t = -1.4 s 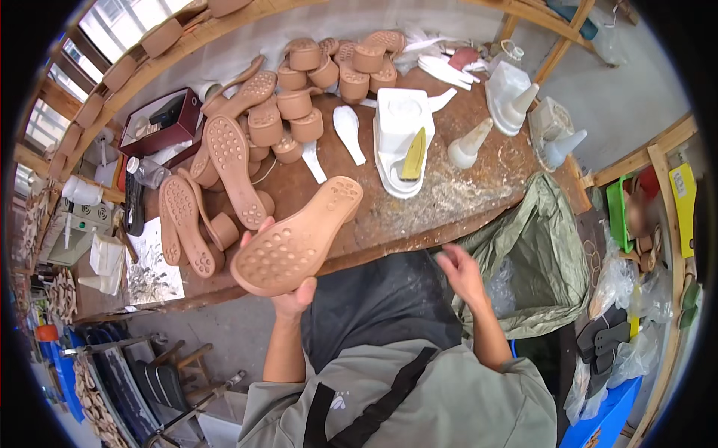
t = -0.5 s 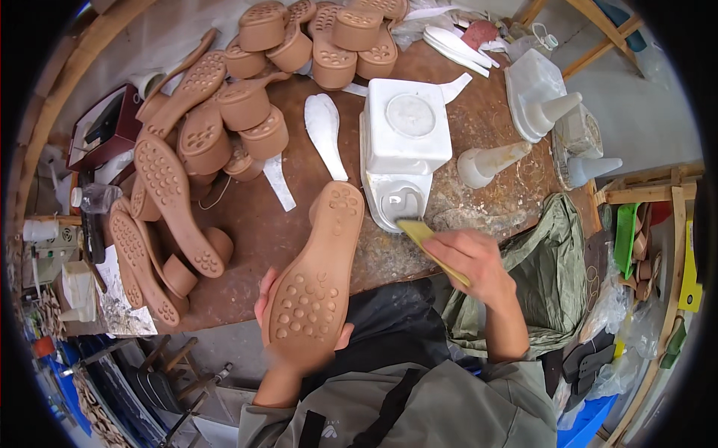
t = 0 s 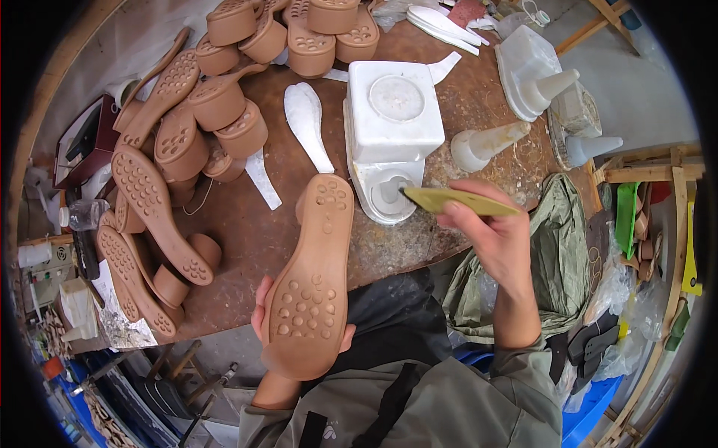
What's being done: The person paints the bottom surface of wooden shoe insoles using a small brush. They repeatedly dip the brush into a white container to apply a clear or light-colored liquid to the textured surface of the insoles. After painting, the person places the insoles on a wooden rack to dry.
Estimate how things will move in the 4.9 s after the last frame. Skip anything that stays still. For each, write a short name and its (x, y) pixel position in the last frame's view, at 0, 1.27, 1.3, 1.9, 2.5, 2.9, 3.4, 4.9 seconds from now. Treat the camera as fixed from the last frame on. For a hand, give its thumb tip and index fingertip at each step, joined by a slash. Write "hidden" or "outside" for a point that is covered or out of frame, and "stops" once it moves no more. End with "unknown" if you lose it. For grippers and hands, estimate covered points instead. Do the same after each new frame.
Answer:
yellow-green brush with black bristles: (458, 202) (434, 201) (439, 201) (439, 279) (467, 324) (443, 369) (412, 391) (423, 206)
tan heeled shoe sole: (312, 278) (321, 286) (320, 287) (344, 340) (360, 392) (360, 397) (344, 398) (298, 250)
left hand: (353, 333)/(306, 276) (359, 343)/(314, 293) (359, 343)/(314, 293) (361, 434)/(344, 367) outside/(360, 407) outside/(359, 407) (259, 439)/(335, 397) (339, 302)/(255, 287)
right hand: (455, 203)/(453, 189) (434, 200)/(428, 196) (439, 198)/(432, 195) (446, 313)/(447, 287) (477, 385)/(482, 367) (437, 411)/(448, 404) (394, 429)/(402, 423) (418, 210)/(418, 200)

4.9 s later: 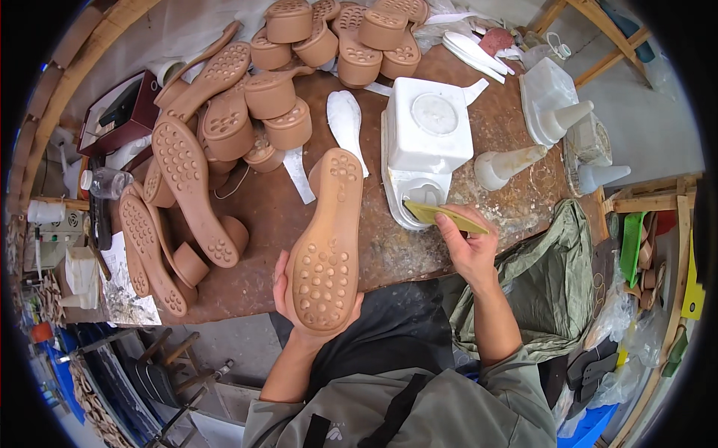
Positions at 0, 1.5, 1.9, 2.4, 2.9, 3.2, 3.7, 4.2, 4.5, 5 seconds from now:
yellow-green brush with black bristles: (444, 217) outside outside outside outside (450, 426) (381, 379) (381, 423) (390, 428) (416, 427)
tan heeled shoe sole: (328, 242) (362, 379) (387, 397) (404, 412) (410, 413) (401, 399) (353, 392) (345, 409) (348, 406) (354, 397)
left hand: (360, 298)/(284, 272) (337, 434)/(283, 365) (398, 429)/(315, 416) (404, 435)/(355, 412) (396, 440)/(370, 399) (384, 433)/(359, 359) (254, 373)/(318, 323) (255, 394)/(347, 324) (250, 394)/(351, 316) (262, 388)/(358, 308)
right hand: (442, 217)/(443, 208) outside/(384, 444) outside outside outside (457, 424)/(445, 424) (375, 377)/(375, 370) (378, 421)/(376, 421) (390, 426)/(386, 427) (417, 423)/(411, 422)

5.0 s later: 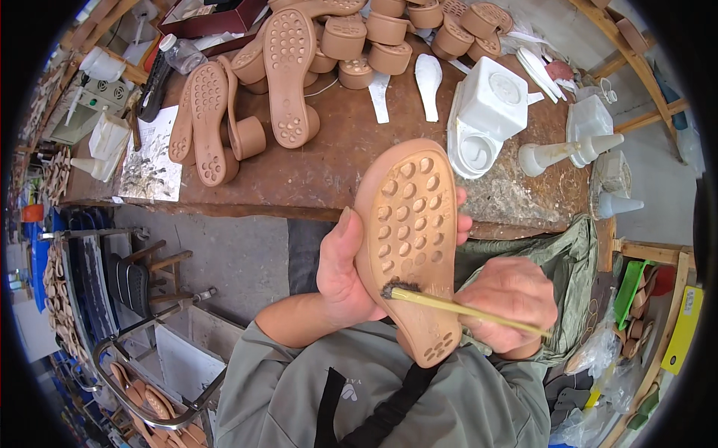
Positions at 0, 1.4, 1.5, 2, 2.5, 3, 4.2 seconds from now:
yellow-green brush with black bristles: (463, 310) (502, 175) (509, 189) (514, 171) (489, 263) (475, 325) (454, 367)
tan heeled shoe sole: (413, 253) (401, 193) (407, 192) (444, 207) (440, 218) (431, 218) (426, 235)
left hand: (334, 197)/(434, 172) (378, 199)/(403, 191) (382, 197)/(409, 192) (403, 225)/(441, 210) (391, 249)/(433, 227) (384, 247)/(433, 214) (386, 212)/(443, 212)
right hand: (461, 311)/(464, 294) (504, 169)/(500, 170) (510, 181)/(506, 179) (512, 173)/(513, 162) (482, 263)/(492, 249) (467, 330)/(483, 310) (444, 365)/(451, 354)

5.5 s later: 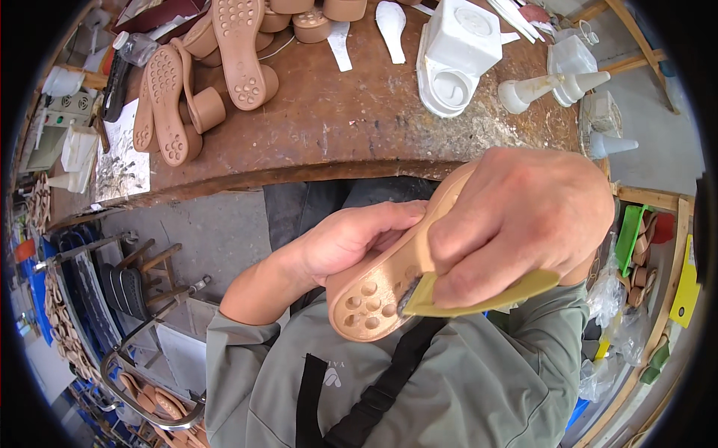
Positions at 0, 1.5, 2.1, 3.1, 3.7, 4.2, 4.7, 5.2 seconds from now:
yellow-green brush with black bristles: (480, 297) (507, 99) outside hidden (593, 9) (563, 56) (474, 110) (442, 165)
tan heeled shoe sole: (404, 260) (288, 128) hidden hidden hidden hidden hidden hidden
glossy tan heeled shoe sole: hidden hidden hidden hidden hidden hidden (132, 58) (295, 87)
left hand: (409, 205)/(454, 217) (254, 188)/(254, 146) unknown
right hand: (473, 305)/(459, 284) (524, 102)/(509, 97) outside unknown

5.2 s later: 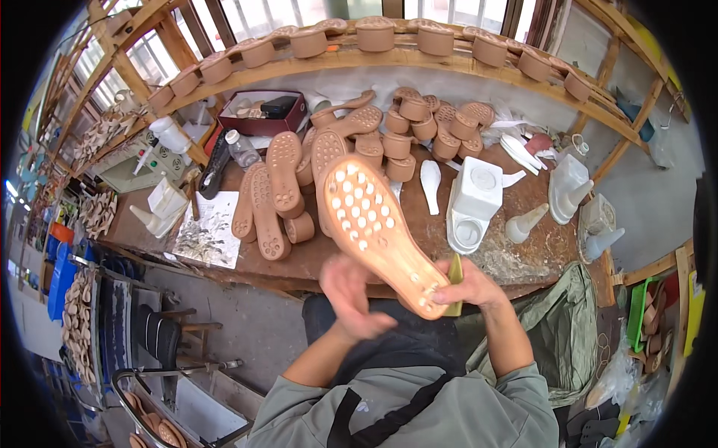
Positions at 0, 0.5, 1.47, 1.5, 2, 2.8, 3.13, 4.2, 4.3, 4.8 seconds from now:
yellow-green brush with black bristles: (454, 284) (491, 266) (481, 245) (481, 245) (497, 245) (505, 235) (495, 277) (460, 316) (456, 324) (485, 273)
glossy tan heeled shoe sole: (381, 236) (404, 232) (410, 239) (410, 239) (422, 259) (447, 264) (452, 266) (447, 257) (447, 258) (428, 249)
left hand: (395, 317)/(342, 260) (387, 276)/(360, 210) (409, 300)/(362, 240) (410, 301)/(364, 241) (422, 332)/(408, 276) (367, 295)/(431, 279) (371, 298)/(435, 287) (375, 291)/(421, 273) (381, 289)/(421, 274) (434, 306)/(411, 259)
right hand: (434, 298)/(424, 285) (485, 250)/(479, 249) (480, 245)/(480, 242) (480, 245)/(479, 241) (500, 239)/(496, 238) (507, 234)/(506, 224) (493, 280)/(499, 265) (455, 323)/(467, 304) (452, 329)/(460, 309) (483, 275)/(485, 265)

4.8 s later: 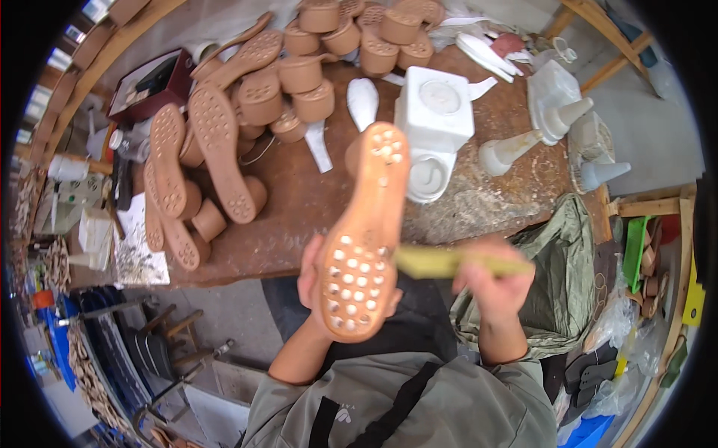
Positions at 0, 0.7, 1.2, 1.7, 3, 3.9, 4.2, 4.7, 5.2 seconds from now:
yellow-green brush with black bristles: (460, 263) (452, 191) (431, 250) (397, 332) (397, 411) (432, 399) (436, 318) (373, 326) (377, 361)
glossy tan heeled shoe sole: (366, 233) (357, 202) (368, 204) (373, 242) (393, 342) (404, 354) (338, 318) (347, 331) (339, 333)
left hand: (393, 295)/(350, 235) (383, 257)/(319, 225) (403, 268)/(341, 245) (262, 320)/(311, 259) (391, 409)/(348, 320) (391, 404)/(377, 321) (290, 354)/(331, 240) (265, 305)/(348, 239) (245, 306)/(348, 240)
right hand: (457, 266)/(459, 249) (451, 190)/(449, 183) (431, 250)/(431, 232) (395, 336)/(402, 314) (405, 404)/(395, 406) (441, 401)/(431, 398) (441, 325)/(437, 304) (376, 328)/(374, 315) (382, 364)/(376, 355)

